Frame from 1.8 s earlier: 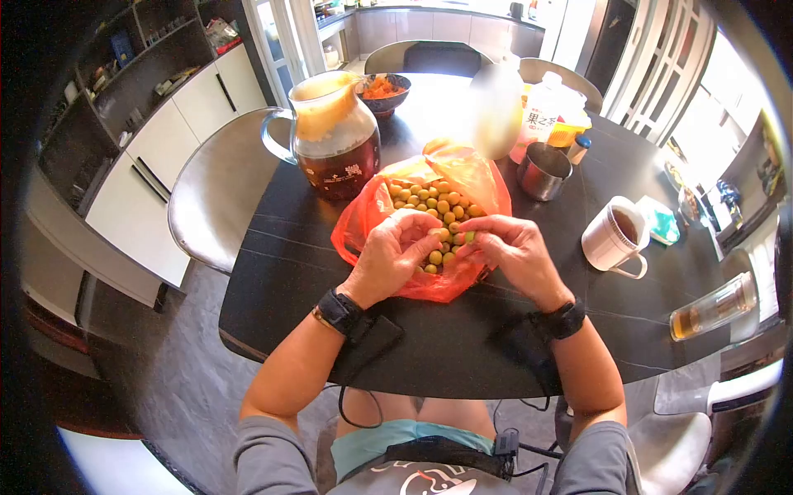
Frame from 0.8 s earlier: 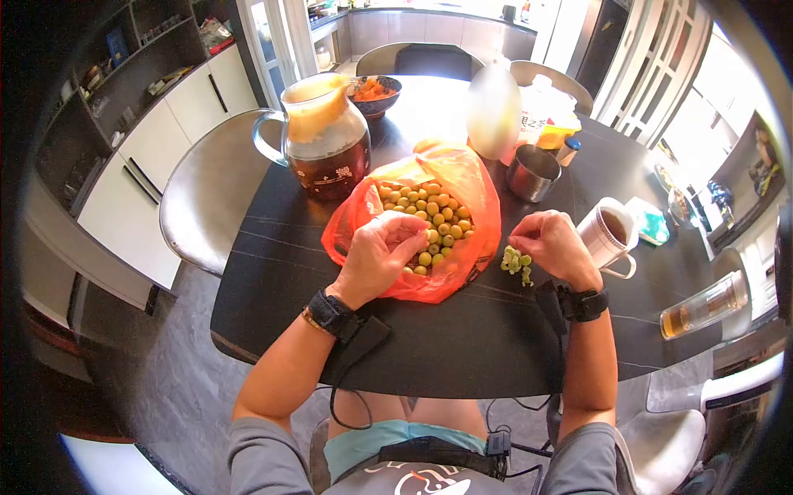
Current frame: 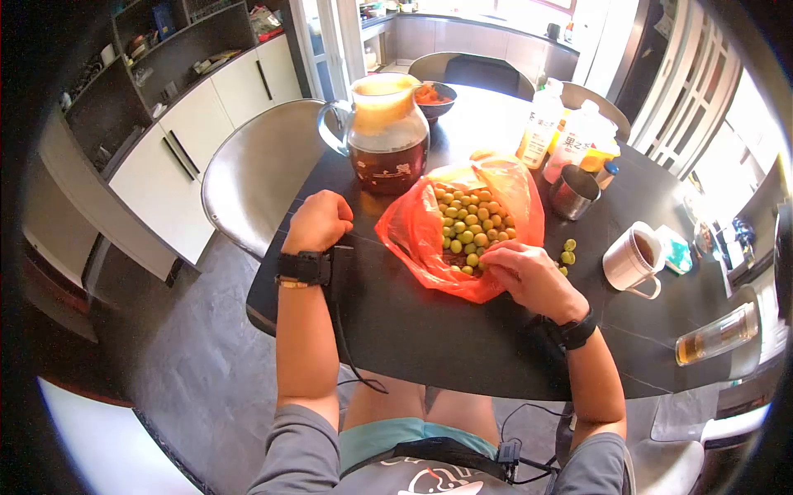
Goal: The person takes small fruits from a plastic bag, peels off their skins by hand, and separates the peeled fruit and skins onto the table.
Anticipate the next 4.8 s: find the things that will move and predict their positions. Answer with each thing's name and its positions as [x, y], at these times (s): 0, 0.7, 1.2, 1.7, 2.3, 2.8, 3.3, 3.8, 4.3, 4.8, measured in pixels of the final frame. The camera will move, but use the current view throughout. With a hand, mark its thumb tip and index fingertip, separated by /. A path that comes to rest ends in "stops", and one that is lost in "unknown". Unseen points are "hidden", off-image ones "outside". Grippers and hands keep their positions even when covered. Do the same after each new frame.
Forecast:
small round fruit: [401, 232] [345, 231] stops
small round fruit: hidden hidden hidden [483, 263] [491, 232] [489, 241] [488, 245] [484, 244] stops
left hand: [347, 220]/[344, 216] [461, 254]/[453, 254] [469, 270]/[469, 254] [475, 264]/[477, 249] [488, 241]/[491, 224] [483, 248]/[484, 233] [484, 254]/[485, 237] [479, 255]/[485, 237] [478, 253]/[478, 238] [474, 257]/[476, 244]
right hand: [495, 268]/[488, 260] [502, 262]/[504, 255] [499, 265]/[501, 253] [494, 258]/[493, 249] [506, 231]/[496, 225] [498, 246]/[491, 237] [499, 244]/[491, 241] [493, 245]/[487, 240] [491, 246]/[484, 245] [487, 248]/[481, 247]

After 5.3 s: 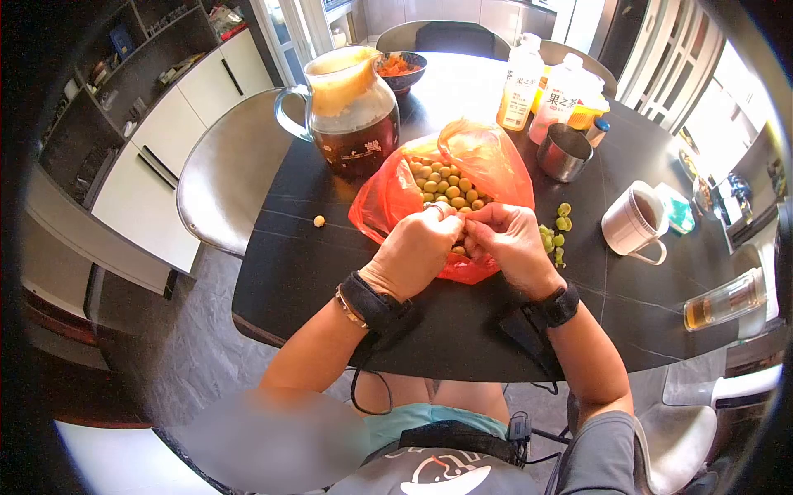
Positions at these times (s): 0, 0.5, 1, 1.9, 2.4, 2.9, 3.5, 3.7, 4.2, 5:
small round fruit: [465, 220] [464, 219] [462, 220] [462, 217] [463, 222] [464, 220] [459, 201] [462, 202] [462, 213] [462, 221]
left hand: [451, 233]/[453, 222] [453, 234]/[457, 221] [454, 229]/[457, 216] [456, 234]/[458, 222] [462, 233]/[461, 218] [457, 234]/[456, 221] [458, 210]/[461, 191] [464, 213]/[464, 194] [457, 218]/[460, 201] [456, 234]/[460, 220]
right hand: [469, 223]/[465, 228] [467, 226]/[461, 225] [469, 222]/[462, 220] [468, 230]/[466, 228] [475, 224]/[468, 219] [467, 226]/[466, 228] [472, 210]/[468, 201] [474, 211]/[467, 204] [480, 212]/[466, 218] [470, 226]/[462, 226]

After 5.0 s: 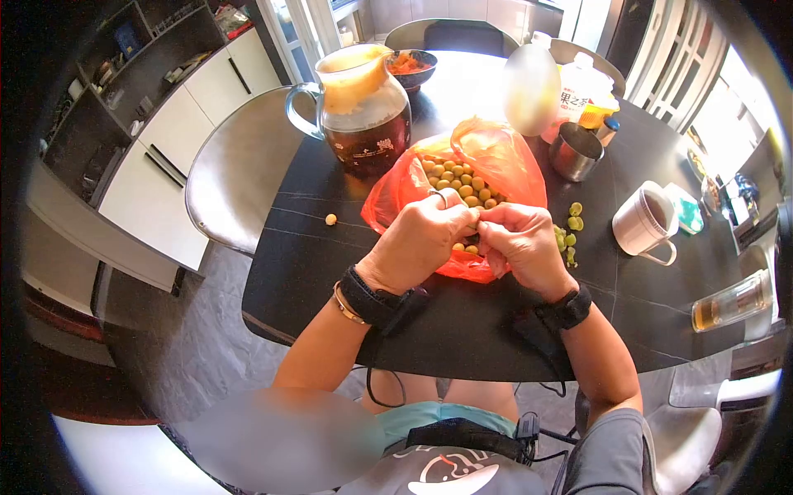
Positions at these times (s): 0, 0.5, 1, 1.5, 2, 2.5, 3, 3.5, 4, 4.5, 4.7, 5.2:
left hand: [470, 233]/[474, 219] [470, 230]/[469, 221] [472, 229]/[471, 215] [469, 229]/[470, 215] [472, 227]/[467, 222] [473, 232]/[474, 217] [473, 225]/[475, 214] [470, 210]/[474, 192] [473, 217]/[473, 204] [474, 230]/[473, 214] [477, 232]/[475, 217] [479, 221]/[482, 208]
right hand: [484, 225]/[476, 225] [483, 226]/[474, 224] [485, 220]/[473, 224] [485, 220]/[473, 227] [483, 220]/[473, 225] [486, 222]/[481, 229] [489, 219]/[480, 225] [493, 210]/[482, 210] [487, 214]/[474, 214] [485, 221]/[476, 224] [484, 221]/[478, 226] [482, 214]/[480, 216]

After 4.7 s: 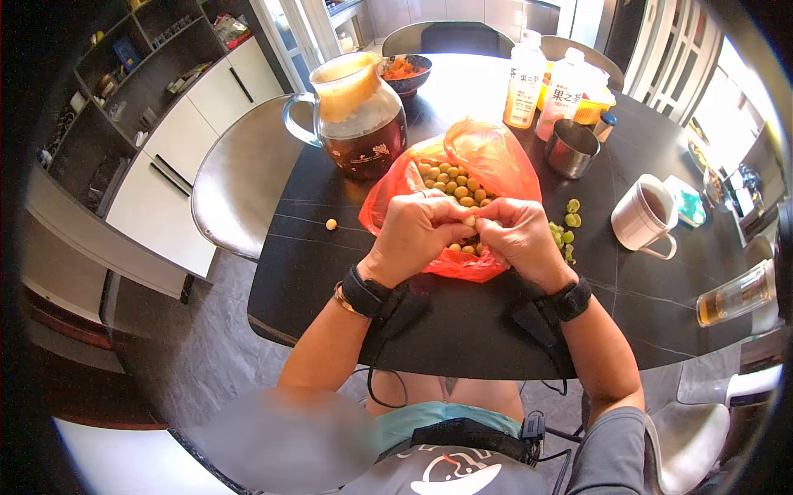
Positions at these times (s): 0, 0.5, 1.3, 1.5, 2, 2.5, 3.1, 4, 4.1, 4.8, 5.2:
small round fruit: [470, 220] [469, 213] [476, 215] [475, 213] [468, 201] [470, 210] [472, 215] [474, 219] [473, 218] [476, 212] [475, 211]
left hand: [470, 232]/[468, 217] [471, 221]/[475, 208] [470, 216]/[476, 206] [467, 214]/[472, 203] [465, 207]/[471, 195] [465, 216]/[467, 204] [471, 224]/[475, 208] [474, 227]/[476, 213] [473, 224]/[477, 210] [470, 220]/[477, 205] [468, 214]/[471, 203]
right hand: [477, 220]/[472, 226] [475, 214]/[474, 216] [490, 207]/[485, 212] [487, 210]/[483, 214] [501, 203]/[482, 200] [485, 206]/[472, 209] [483, 216]/[473, 217] [482, 218]/[477, 222] [487, 215]/[480, 219] [484, 211]/[476, 211] [484, 212]/[479, 211]

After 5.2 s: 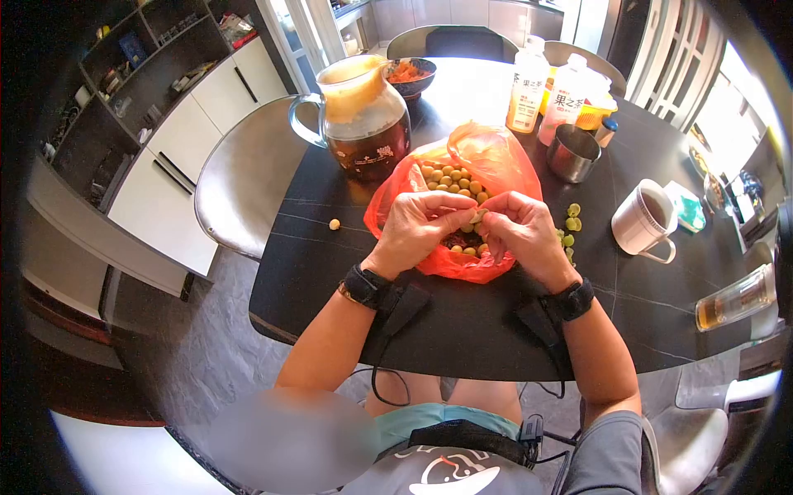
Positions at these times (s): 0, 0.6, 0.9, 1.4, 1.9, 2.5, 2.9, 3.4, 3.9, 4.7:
small round fruit: [477, 213] [473, 204] [469, 195] [382, 181] [361, 202] [339, 227] [325, 243] stops
green fruit skin: hidden [485, 220] [509, 198] [561, 219] hidden hidden hidden hidden hidden hidden
left hand: [470, 216]/[473, 205] [469, 209]/[470, 196] [464, 203]/[467, 187] [381, 183]/[377, 177] [335, 224]/[324, 220] [406, 216]/[396, 209] [460, 217]/[462, 198] [473, 216]/[474, 201] [477, 214]/[480, 193] [472, 227]/[471, 217]
right hand: [486, 214]/[481, 213] [489, 214]/[473, 204] [510, 204]/[496, 189] [563, 218]/[559, 211] [550, 219]/[552, 213] [539, 190]/[533, 182] [504, 216]/[496, 208] [492, 215]/[490, 208] [492, 209]/[480, 215] [483, 223]/[476, 224]

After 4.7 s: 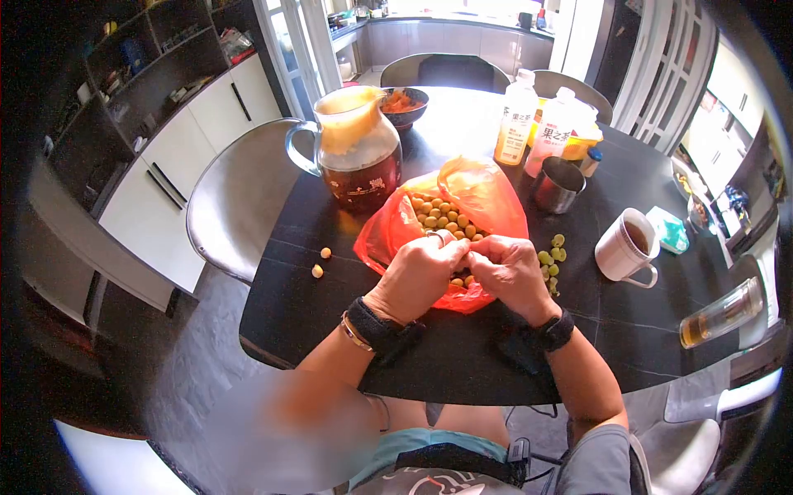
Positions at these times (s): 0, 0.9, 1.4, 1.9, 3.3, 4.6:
left hand: [460, 260]/[459, 250] [451, 265]/[455, 254] [450, 266]/[452, 255] [463, 261]/[455, 254] [470, 252]/[472, 234] [473, 247]/[483, 233]
right hand: [471, 257]/[463, 256] [461, 258]/[457, 267] [459, 256]/[455, 260] [469, 260]/[459, 260] [482, 242]/[473, 247] [483, 240]/[473, 239]

